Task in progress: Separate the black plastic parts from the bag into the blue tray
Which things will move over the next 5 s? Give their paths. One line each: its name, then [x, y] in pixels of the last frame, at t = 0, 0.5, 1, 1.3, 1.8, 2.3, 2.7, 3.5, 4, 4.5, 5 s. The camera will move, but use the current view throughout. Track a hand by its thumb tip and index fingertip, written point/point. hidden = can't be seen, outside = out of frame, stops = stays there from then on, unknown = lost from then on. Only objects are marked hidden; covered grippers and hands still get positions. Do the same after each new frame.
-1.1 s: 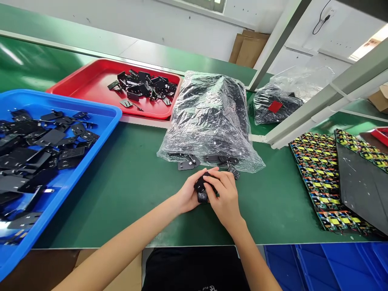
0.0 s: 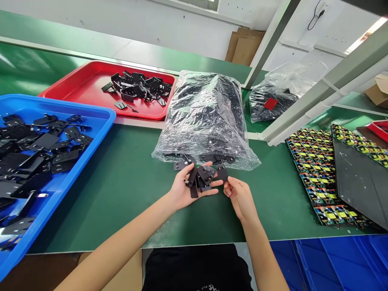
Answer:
bunch of black plastic parts: [199, 179] [198, 176] [200, 179] [199, 176] [197, 177] [195, 173] [195, 172] [197, 172] [207, 186] [193, 170] [193, 171]
flat black plastic plate: [221, 173] [221, 174] [216, 176] [212, 172] [211, 174] [209, 169] [209, 166] hidden hidden hidden hidden
flat black plastic plate: hidden hidden hidden hidden hidden [226, 164] [232, 168] [224, 173] [216, 181] hidden hidden
left hand: [197, 164]/[211, 163] [194, 164]/[207, 161] [195, 165]/[212, 167] [192, 163]/[210, 163] [188, 163]/[208, 162] [186, 163]/[204, 159] [186, 161]/[203, 157] [192, 163]/[206, 160] [205, 172]/[217, 175] [188, 159]/[201, 157] [188, 159]/[201, 157]
right hand: [229, 177]/[228, 188] [228, 178]/[228, 191] [215, 184]/[218, 196] [231, 169]/[229, 169] [230, 167]/[227, 158] [232, 169]/[228, 168] [230, 170]/[230, 166] [231, 169]/[227, 165] [218, 177]/[213, 176] [223, 171]/[215, 169] [229, 168]/[228, 163]

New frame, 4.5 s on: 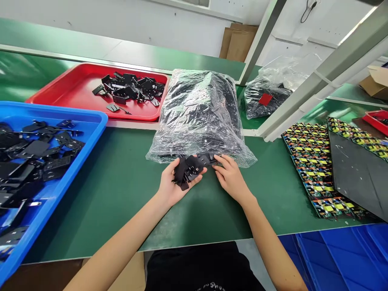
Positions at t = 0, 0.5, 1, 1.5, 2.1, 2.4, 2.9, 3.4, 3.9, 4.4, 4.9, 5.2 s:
bunch of black plastic parts: [188, 171] [188, 172] [194, 176] [194, 178] [191, 174] [189, 173] [192, 174] [191, 176] [189, 172] [178, 166] stops
flat black plastic plate: [210, 160] [216, 160] [212, 164] [198, 170] hidden hidden hidden hidden hidden hidden hidden hidden
flat black plastic plate: hidden hidden hidden hidden [223, 165] [220, 169] [220, 165] [197, 167] hidden hidden hidden hidden
flat black plastic plate: hidden hidden hidden hidden hidden hidden hidden hidden hidden [204, 161] [216, 162] [213, 163]
left hand: [182, 160]/[196, 157] [182, 160]/[196, 157] [191, 164]/[202, 162] [194, 167]/[200, 162] [187, 163]/[197, 160] [186, 162]/[196, 159] [190, 164]/[199, 160] [190, 165]/[196, 162] [184, 161]/[194, 158] [168, 155]/[184, 152] [165, 153]/[181, 149] [166, 153]/[181, 150]
right hand: [219, 170]/[211, 168] [224, 167]/[223, 162] [219, 171]/[218, 165] [206, 181]/[198, 175] [223, 166]/[219, 164] [224, 165]/[220, 167] [225, 164]/[220, 163] [207, 174]/[197, 169] [215, 167]/[208, 160] [208, 166]/[203, 162] [217, 162]/[212, 158] [217, 162]/[215, 160]

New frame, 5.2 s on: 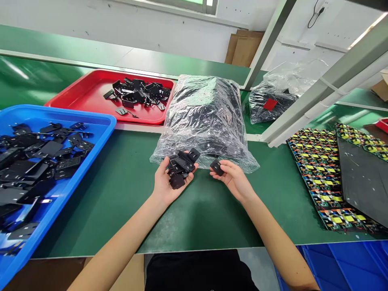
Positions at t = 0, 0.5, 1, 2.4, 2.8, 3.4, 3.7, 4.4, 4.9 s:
bunch of black plastic parts: [182, 167] [182, 167] [185, 168] [186, 172] [183, 169] [197, 178] [195, 188] [199, 182] [171, 164]
flat black plastic plate: [216, 167] [214, 165] [215, 162] [194, 171] [190, 166] hidden hidden hidden hidden
flat black plastic plate: hidden hidden hidden [216, 169] [218, 168] [210, 176] hidden hidden hidden
left hand: [171, 156]/[185, 153] [172, 156]/[186, 153] [176, 157]/[189, 154] [179, 162]/[189, 157] [174, 159]/[184, 154] [193, 167]/[199, 167] [197, 171]/[201, 176] [196, 175]/[200, 173] [163, 157]/[176, 151]
right hand: [221, 166]/[218, 165] [220, 165]/[214, 159] [223, 165]/[217, 156] [223, 167]/[219, 161] [219, 172]/[219, 167] [211, 179]/[208, 172] [202, 181]/[194, 177] [228, 172]/[217, 166] [197, 183]/[191, 175]

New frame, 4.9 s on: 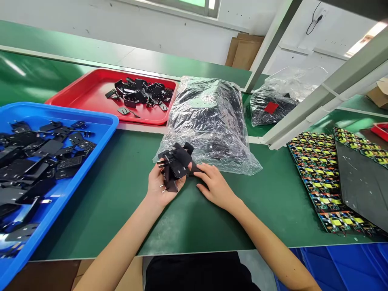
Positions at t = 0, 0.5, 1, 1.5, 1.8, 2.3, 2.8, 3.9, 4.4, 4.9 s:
bunch of black plastic parts: [175, 165] [178, 166] [181, 165] [184, 166] [192, 172] [196, 177] [197, 178] [177, 165] [180, 166] [183, 166]
flat black plastic plate: [196, 170] [204, 177] [214, 169] [215, 167] [216, 168] [207, 167] [207, 171] hidden hidden hidden
flat black plastic plate: hidden hidden hidden hidden hidden hidden hidden [202, 167] [210, 172] [212, 168]
left hand: [168, 158]/[180, 152] [171, 158]/[183, 151] [176, 159]/[183, 152] [179, 159]/[185, 153] [187, 164]/[193, 160] [192, 166]/[198, 166] [193, 169]/[198, 170] [173, 157]/[181, 153] [176, 158]/[183, 155] [180, 160]/[187, 156]
right hand: [199, 184]/[193, 176] [207, 177]/[203, 176] [220, 168]/[213, 167] [221, 168]/[215, 165] [222, 169]/[219, 160] [213, 177]/[206, 169] [208, 182]/[207, 169] [207, 184]/[202, 178] [212, 175]/[211, 170] [215, 172]/[214, 162]

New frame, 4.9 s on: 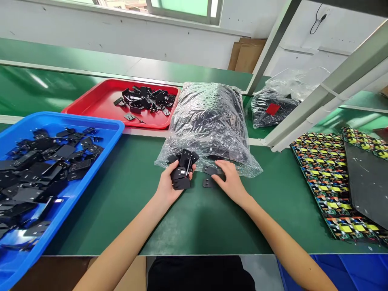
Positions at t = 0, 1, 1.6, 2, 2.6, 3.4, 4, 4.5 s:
flat black plastic plate: [212, 171] [218, 163] [220, 165] hidden hidden [239, 175] [238, 175] [234, 177]
flat black plastic plate: [210, 184] [210, 184] [210, 184] [210, 184] [218, 183] [225, 164] [224, 166] [225, 168]
right hand: [215, 174]/[214, 165] [225, 166]/[216, 160] [227, 162]/[219, 162] [230, 163]/[228, 163] [219, 182]/[218, 182] [235, 166]/[224, 159] [234, 165]/[222, 160] [230, 166]/[222, 161]

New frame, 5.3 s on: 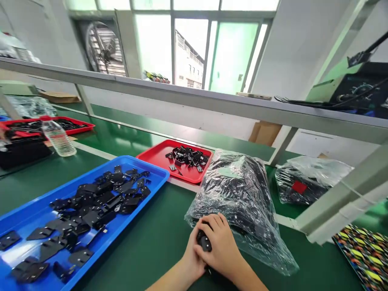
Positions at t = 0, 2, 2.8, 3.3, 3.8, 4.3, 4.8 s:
bunch of black plastic parts: [204, 239] [211, 227] [211, 227] [210, 237] [191, 216] [188, 212] [189, 213]
right hand: [197, 246]/[196, 230] [190, 248]/[194, 228] [188, 257]/[190, 234] [224, 266]/[218, 254] outside [218, 227]/[216, 238] [226, 215]/[225, 219]

